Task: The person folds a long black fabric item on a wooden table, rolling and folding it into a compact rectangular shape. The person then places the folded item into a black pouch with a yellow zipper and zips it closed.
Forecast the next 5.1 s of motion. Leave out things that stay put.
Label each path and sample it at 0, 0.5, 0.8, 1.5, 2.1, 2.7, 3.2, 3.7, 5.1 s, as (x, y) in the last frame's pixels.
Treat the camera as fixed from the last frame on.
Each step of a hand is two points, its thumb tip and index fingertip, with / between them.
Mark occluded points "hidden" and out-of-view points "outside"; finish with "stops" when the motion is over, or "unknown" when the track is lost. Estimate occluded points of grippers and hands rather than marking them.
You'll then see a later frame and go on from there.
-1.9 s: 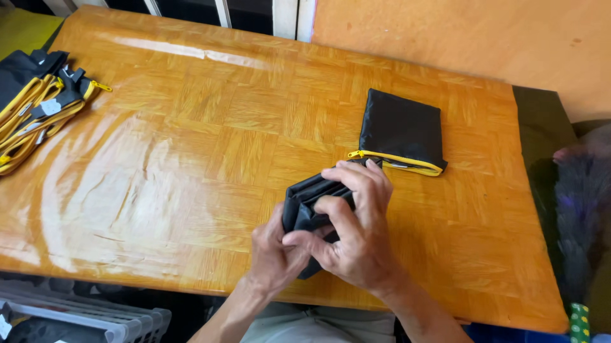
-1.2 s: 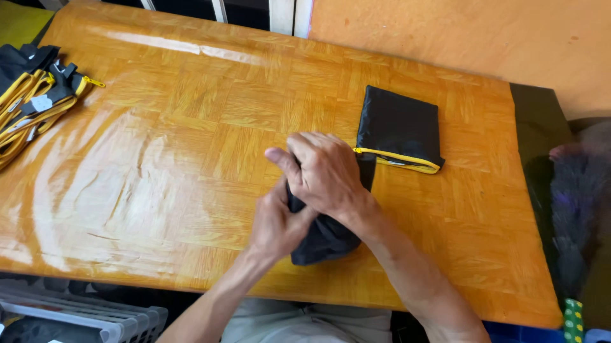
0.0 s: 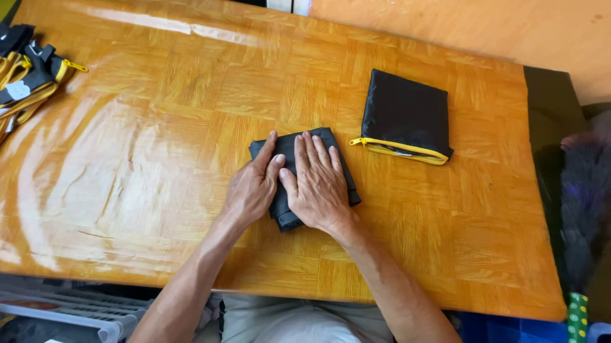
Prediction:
folded black fabric: (304, 177) (298, 177) (300, 175) (296, 169) (289, 144) (281, 143) (303, 178) (315, 184) (305, 172)
left hand: (281, 156)/(279, 129) (279, 162)/(277, 133) (283, 160)/(281, 130) (285, 161)/(285, 130) (254, 150)/(240, 135) (257, 161)/(227, 138) (308, 172)/(308, 143) (326, 174)/(299, 148) (301, 142)/(291, 147)
right hand: (282, 172)/(296, 139) (284, 176)/(320, 127) (282, 174)/(317, 126) (279, 177)/(311, 125) (284, 214)/(313, 196) (295, 221)/(338, 184) (313, 217)/(306, 170) (327, 170)/(317, 139) (309, 129)/(333, 130)

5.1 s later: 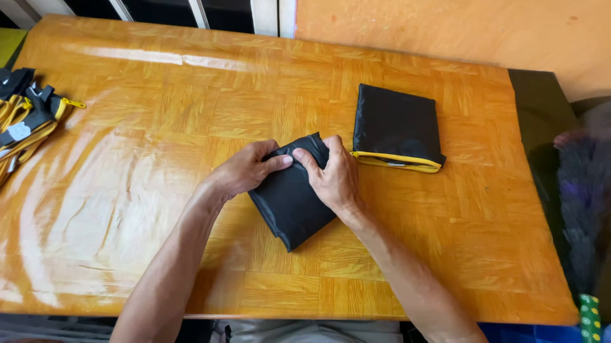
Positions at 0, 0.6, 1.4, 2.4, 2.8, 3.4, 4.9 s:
folded black fabric: (298, 191) (307, 203) (304, 198) (311, 193) (313, 195) (315, 196) (331, 217)
left hand: (291, 161)/(282, 167) (302, 167)/(290, 172) (297, 179)/(283, 160) (302, 192)/(267, 176) (301, 199)/(265, 181) (299, 197)/(265, 179) (333, 227)/(319, 201)
right hand: (298, 149)/(322, 147) (279, 143)/(300, 157) (277, 158)/(295, 161) (279, 146)/(311, 159) (280, 150)/(308, 159) (273, 147)/(298, 159) (324, 179)/(333, 185)

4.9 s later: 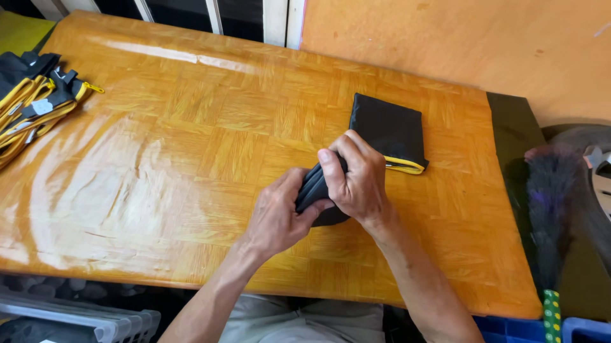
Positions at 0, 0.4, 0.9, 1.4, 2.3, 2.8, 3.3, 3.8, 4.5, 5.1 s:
folded black fabric: (325, 191) (321, 207) (313, 204) (302, 186) (306, 186) (305, 187) (302, 186) (300, 186) (314, 151) (308, 178)
left hand: (325, 204)/(315, 180) (308, 201)/(290, 133) (299, 207)/(296, 153) (299, 196)/(294, 178) (295, 187)/(287, 155) (296, 188)/(286, 157) (297, 190)/(284, 157) (285, 178)/(281, 154) (334, 175)/(327, 176) (316, 179)/(286, 141)
right hand: (322, 150)/(329, 160) (277, 163)/(296, 143) (299, 160)/(318, 164) (296, 155)/(345, 107) (287, 175)/(296, 149) (292, 166)/(312, 139) (296, 172)/(321, 146) (304, 167)/(318, 150) (332, 173)/(322, 170) (317, 177)/(322, 155)

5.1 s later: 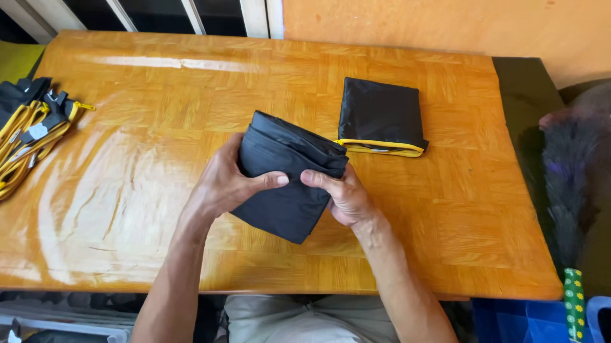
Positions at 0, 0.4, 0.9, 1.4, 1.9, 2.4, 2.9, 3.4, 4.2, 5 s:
folded black fabric: (288, 176) (295, 175) (299, 148) (282, 157) (322, 174) (323, 194) (356, 200) (359, 197) (386, 182) (362, 170)
black pouch with yellow zipper: (382, 116) (382, 116) (382, 116) (382, 116) (382, 116) (382, 116) (382, 116) (382, 116) (372, 108) (327, 103)
left hand: (293, 177)/(263, 140) (298, 171)/(260, 156) (301, 187)/(286, 168) (286, 158)/(278, 165) (296, 175)/(250, 145) (316, 165)/(311, 148) (347, 163)/(341, 154) (346, 161)/(341, 159) (350, 134)/(356, 131) (349, 133)/(353, 124)
right hand: (298, 174)/(303, 150) (292, 158)/(312, 152) (318, 133)/(323, 144) (291, 229)/(287, 170) (346, 181)/(356, 151) (358, 158)/(357, 136) (377, 148)/(383, 164) (368, 160)/(370, 156) (403, 155)/(411, 147) (362, 139)/(373, 107)

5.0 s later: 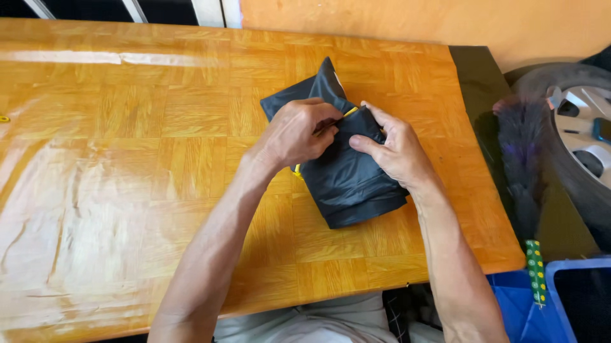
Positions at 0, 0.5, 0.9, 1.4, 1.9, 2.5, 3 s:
folded black fabric: (351, 170) (341, 167) (333, 169) (330, 170) (324, 155) (324, 134) (326, 133)
black pouch with yellow zipper: (307, 100) (286, 98) (281, 98) (287, 91) (292, 62) (327, 74) (331, 71)
left hand: (335, 132)/(339, 122) (323, 111)/(329, 106) (319, 108)/(324, 103) (319, 118)/(326, 118) (338, 106)/(323, 72) (320, 143)/(304, 98) (318, 149)/(295, 104)
right hand: (350, 138)/(358, 104) (333, 138)/(340, 112) (329, 136)/(333, 113) (336, 136)/(346, 108) (329, 122)/(364, 97) (350, 107)/(366, 108) (338, 148)/(361, 114)

